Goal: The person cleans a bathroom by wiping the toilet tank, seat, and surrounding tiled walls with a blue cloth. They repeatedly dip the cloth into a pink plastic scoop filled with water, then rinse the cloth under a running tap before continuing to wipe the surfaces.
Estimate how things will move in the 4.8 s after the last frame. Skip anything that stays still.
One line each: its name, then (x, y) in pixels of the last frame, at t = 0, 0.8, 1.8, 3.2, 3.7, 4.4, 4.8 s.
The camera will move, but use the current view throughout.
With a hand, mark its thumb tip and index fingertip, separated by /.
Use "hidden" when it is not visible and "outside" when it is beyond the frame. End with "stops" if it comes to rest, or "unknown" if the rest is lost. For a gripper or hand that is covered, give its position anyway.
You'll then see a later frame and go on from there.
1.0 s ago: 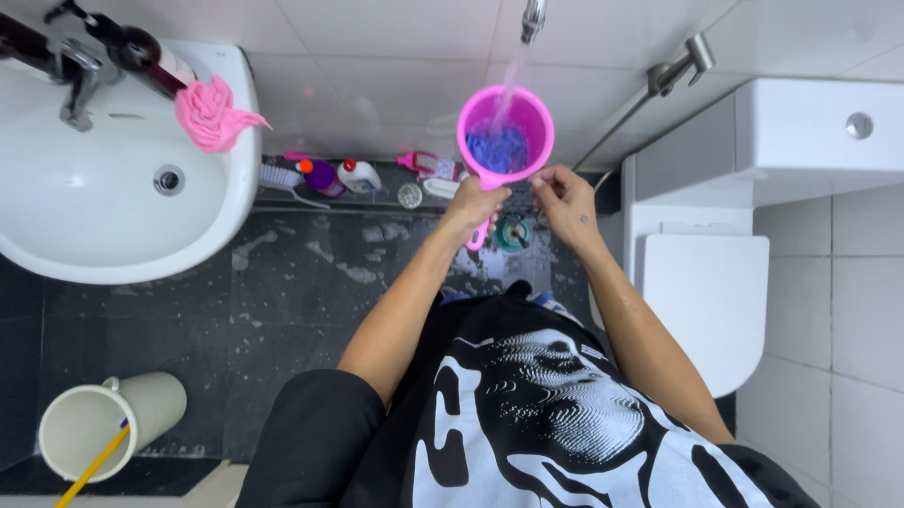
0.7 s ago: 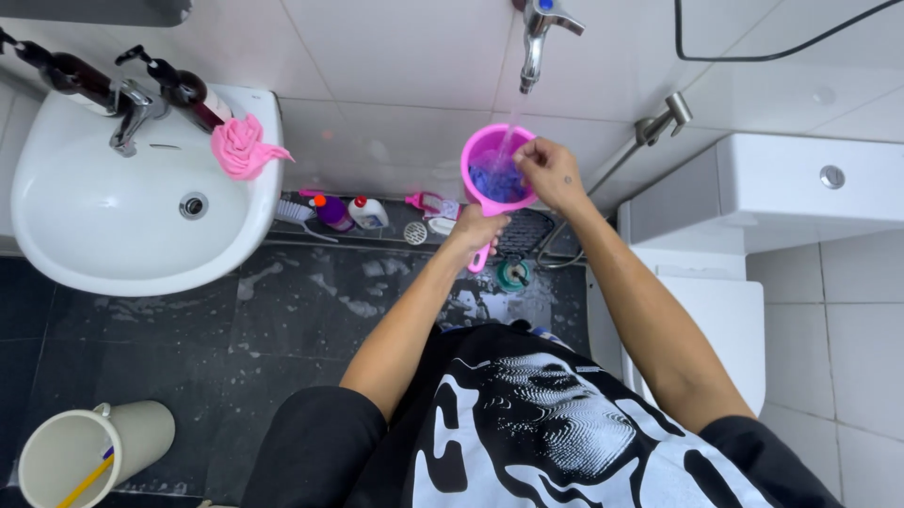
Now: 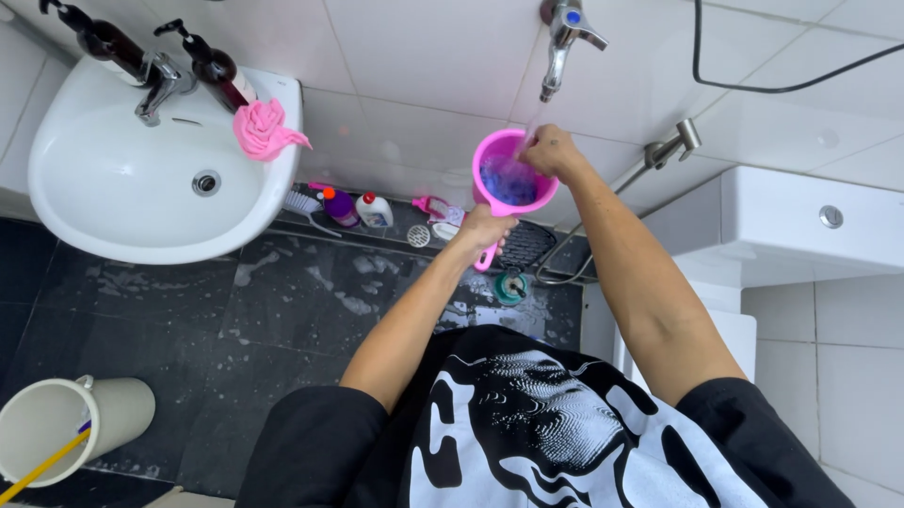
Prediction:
pink plastic scoop: (514, 175) (493, 179) (515, 180) (536, 176) (619, 302) (749, 418) (742, 424)
blue cloth: (508, 182) (489, 185) (515, 184) (533, 177) (619, 296) (821, 447) (897, 467)
left hand: (516, 220)/(515, 225) (502, 222)/(499, 230) (542, 216)/(544, 225) (529, 224)/(527, 233) (597, 338)/(594, 341) (735, 443)/(722, 435) (726, 438)/(714, 436)
right hand: (518, 156)/(529, 156) (494, 105)/(503, 107) (518, 148)/(512, 144) (589, 104)/(594, 109) (617, 316)/(622, 298) (816, 453)/(829, 444) (886, 468)/(902, 463)

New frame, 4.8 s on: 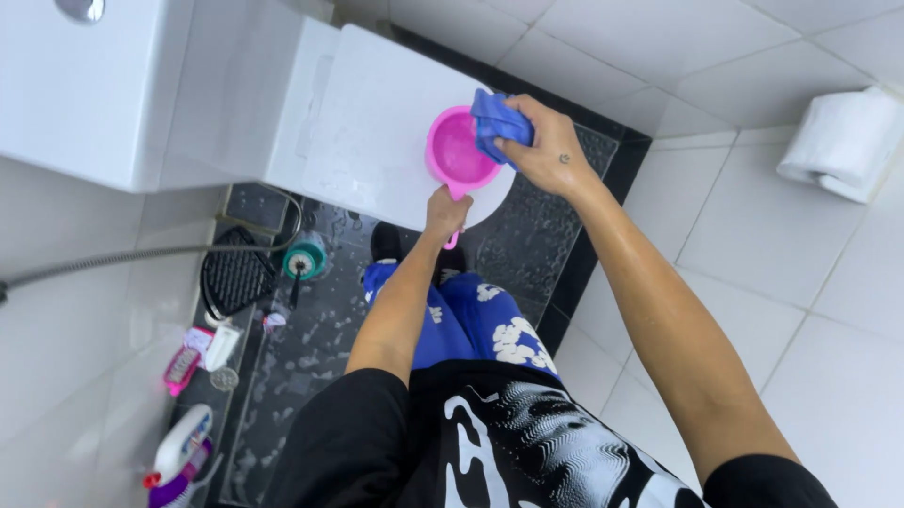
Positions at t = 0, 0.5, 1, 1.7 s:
pink plastic scoop: (463, 154) (437, 152) (414, 151) (414, 151)
blue cloth: (499, 124) (477, 132) (448, 155) outside
left hand: (468, 198)/(466, 202) (435, 194)/(431, 190) (426, 139)/(440, 135) (819, 289)/(793, 268)
right hand: (495, 143)/(498, 110) (474, 145)/(484, 122) (474, 147)/(467, 129) outside

